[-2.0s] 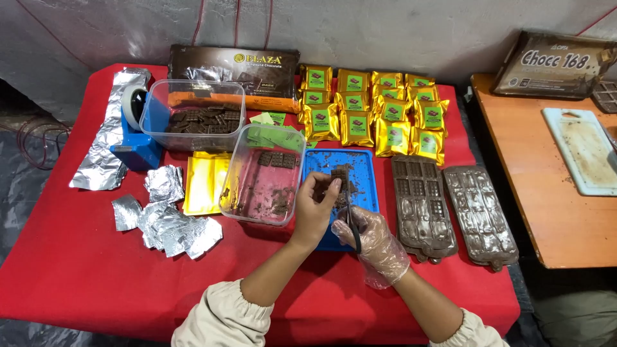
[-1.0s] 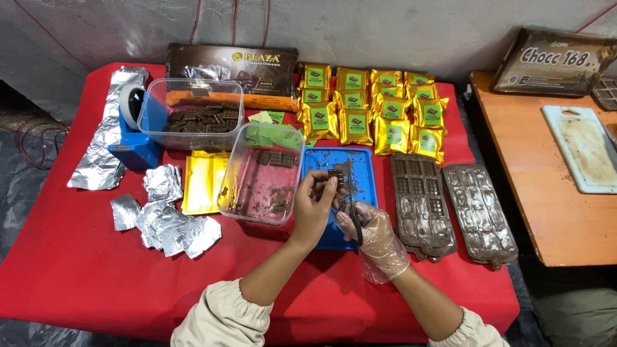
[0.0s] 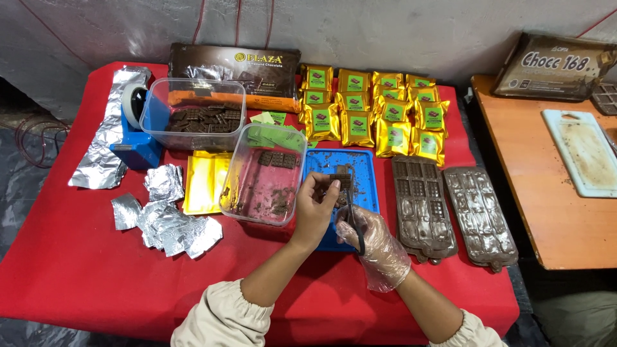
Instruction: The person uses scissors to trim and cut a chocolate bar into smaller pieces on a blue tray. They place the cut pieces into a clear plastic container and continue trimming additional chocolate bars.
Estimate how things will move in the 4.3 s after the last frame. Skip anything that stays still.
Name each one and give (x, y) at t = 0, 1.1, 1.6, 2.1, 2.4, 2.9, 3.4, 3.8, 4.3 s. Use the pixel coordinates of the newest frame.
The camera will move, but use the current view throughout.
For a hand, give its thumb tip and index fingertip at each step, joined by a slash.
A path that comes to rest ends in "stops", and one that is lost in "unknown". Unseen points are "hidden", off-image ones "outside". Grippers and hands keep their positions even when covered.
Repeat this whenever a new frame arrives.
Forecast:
black-handled scissors: (353, 214) (352, 213) (353, 212) (367, 203) (374, 199) (355, 213) stops
small chocolate bar: (336, 183) (337, 183) (337, 182) (349, 196) (353, 194) (343, 179) stops
left hand: (334, 182)/(333, 185) (335, 182)/(332, 185) (334, 181)/(333, 182) (346, 192)/(348, 192) (355, 195)/(356, 195) (339, 182)/(338, 176) stops
right hand: (332, 224)/(335, 226) (331, 223)/(337, 229) (333, 222)/(341, 231) (348, 206)/(351, 203) (352, 201)/(356, 206) (324, 222)/(327, 207) (325, 224)/(329, 221) (326, 223)/(332, 224) (326, 223)/(336, 228)

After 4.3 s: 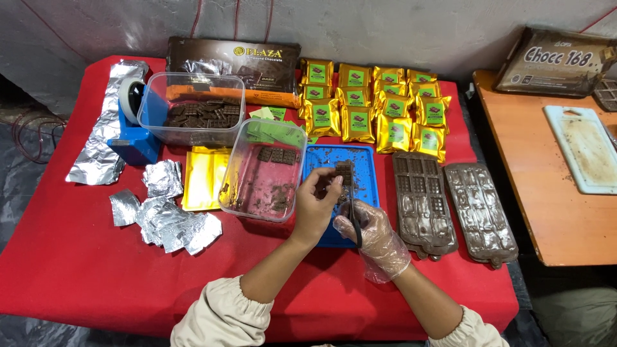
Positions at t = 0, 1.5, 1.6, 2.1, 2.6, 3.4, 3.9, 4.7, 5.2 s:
black-handled scissors: (352, 208) (372, 195) (375, 194) (368, 197) (353, 209) (352, 207) (355, 204) (368, 195) (353, 208)
small chocolate bar: (342, 174) (346, 189) (349, 191) (341, 181) (337, 177) (338, 178) (338, 178) (345, 185) (340, 178)
left hand: (339, 177)/(339, 174) (344, 182)/(349, 183) (351, 188)/(356, 189) (346, 181)/(345, 178) (340, 177)/(340, 177) (342, 177)/(341, 178) (341, 176)/(342, 176) (344, 182)/(349, 182) (338, 175)/(339, 181)
right hand: (327, 220)/(336, 224) (354, 197)/(355, 198) (353, 195)/(357, 196) (349, 202)/(353, 202) (331, 218)/(336, 218) (328, 218)/(337, 224) (334, 214)/(341, 220) (350, 198)/(354, 206) (335, 218)/(338, 215)

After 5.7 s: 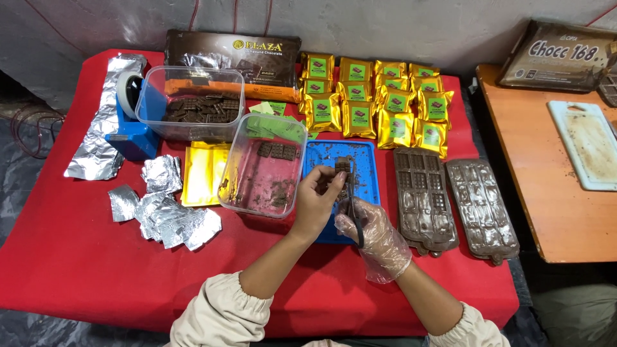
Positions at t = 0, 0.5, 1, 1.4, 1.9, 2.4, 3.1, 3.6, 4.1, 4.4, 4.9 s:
black-handled scissors: (352, 205) (352, 206) (351, 206) (351, 204) (353, 201) (361, 196) (352, 204) (352, 205) (352, 203) (353, 202) (377, 187)
small chocolate bar: (341, 173) (341, 175) (342, 174) (341, 173) (342, 175) (340, 177) (337, 172) (337, 174) (338, 174) (338, 174) (354, 187)
left hand: (340, 174)/(339, 178) (340, 174)/(338, 180) (341, 174)/(339, 179) (341, 174)/(339, 179) (341, 171)/(342, 176) (342, 174)/(340, 172) (339, 176)/(337, 168) (341, 177)/(338, 172) (342, 176)/(340, 172) (342, 176)/(339, 170) (357, 189)/(359, 182)
right hand: (327, 220)/(334, 221) (332, 219)/(335, 221) (328, 219)/(334, 221) (328, 215)/(336, 223) (335, 213)/(342, 216) (342, 204)/(350, 209) (333, 215)/(336, 217) (331, 216)/(337, 219) (330, 215)/(338, 223) (331, 215)/(340, 224) (369, 189)/(365, 199)

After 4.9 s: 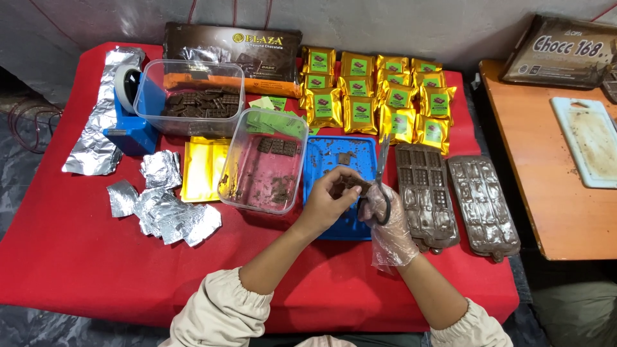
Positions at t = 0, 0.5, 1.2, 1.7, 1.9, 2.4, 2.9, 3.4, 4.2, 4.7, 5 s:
black-handled scissors: (378, 183) (368, 187) (354, 203) (354, 202) (353, 201) (352, 200) (353, 200) (352, 199) (361, 194) (357, 200) (357, 200)
small chocolate bar: (355, 183) (348, 176) (343, 170) (343, 170) (342, 170) (342, 170) (342, 169) (342, 170) (340, 171) (345, 172) (346, 173)
left hand: (358, 185)/(360, 178) (349, 175)/(352, 170) (343, 169)/(342, 166) (343, 170)/(341, 169) (343, 170)/(341, 170) (344, 170)/(340, 169) (342, 169)/(341, 167) (342, 169)/(340, 166) (339, 168)/(340, 167) (345, 172)/(343, 172) (348, 174)/(344, 173)
right hand: (370, 185)/(366, 195) (352, 192)/(353, 198) (330, 216)/(333, 213) (330, 216)/(336, 216) (329, 214)/(338, 217) (331, 213)/(339, 218) (331, 212)/(340, 218) (331, 210)/(341, 218) (340, 203)/(350, 211) (333, 213)/(338, 214) (334, 209)/(341, 214)

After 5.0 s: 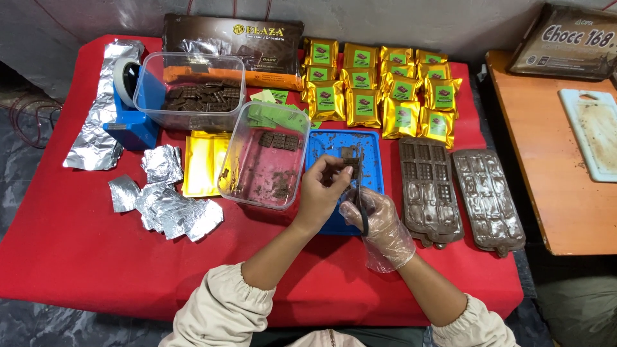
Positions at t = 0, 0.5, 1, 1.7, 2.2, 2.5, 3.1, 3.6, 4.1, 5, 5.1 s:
black-handled scissors: (360, 195) (359, 194) (382, 179) (370, 182) (359, 197) (358, 198) (357, 196) (360, 189) (362, 190) (357, 196) (357, 196)
small chocolate bar: (349, 168) (350, 168) (362, 180) (353, 171) (345, 168) (344, 169) (344, 167) (343, 166) (336, 165) (342, 167) (342, 167)
left hand: (351, 168)/(347, 168) (352, 169)/(348, 169) (359, 182)/(363, 182) (353, 170)/(354, 170) (343, 162)/(344, 164) (343, 162)/(344, 165) (344, 162)/(344, 167) (343, 163)/(344, 164) (340, 162)/(343, 165) (344, 164)/(343, 171) (344, 164)/(344, 172)
right hand: (337, 204)/(344, 209) (335, 204)/(346, 213) (376, 177)/(369, 189) (355, 186)/(360, 197) (334, 207)/(337, 204) (334, 209)/(337, 210) (333, 208)/(341, 214) (341, 199)/(349, 204) (342, 198)/(352, 204) (334, 208)/(337, 211) (333, 209)/(337, 211)

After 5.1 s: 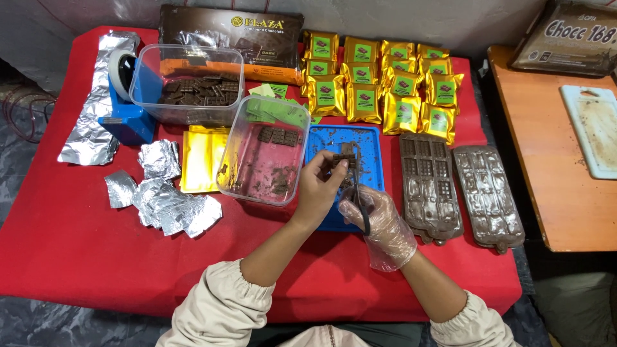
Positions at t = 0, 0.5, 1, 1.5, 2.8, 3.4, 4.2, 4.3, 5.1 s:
black-handled scissors: (358, 193) (358, 191) (362, 186) (357, 191) (353, 188) (351, 191) (382, 195) (378, 195) (385, 206)
small chocolate bar: (342, 163) (342, 162) (330, 157) hidden hidden hidden hidden hidden hidden
left hand: (344, 160)/(344, 168) (344, 160)/(344, 166) (340, 161)/(336, 150) (267, 132)/(270, 121) (272, 157)/(271, 150) (276, 152)/(271, 141) (355, 205)/(354, 197) (355, 194)/(350, 185) (346, 187)/(349, 181)
right hand: (333, 205)/(337, 207) (335, 202)/(343, 206) (338, 193)/(345, 200) (340, 199)/(345, 200) (333, 200)/(351, 206) (333, 199)/(354, 205) (374, 220)/(389, 203) (377, 219)/(381, 195) (394, 234)/(402, 202)

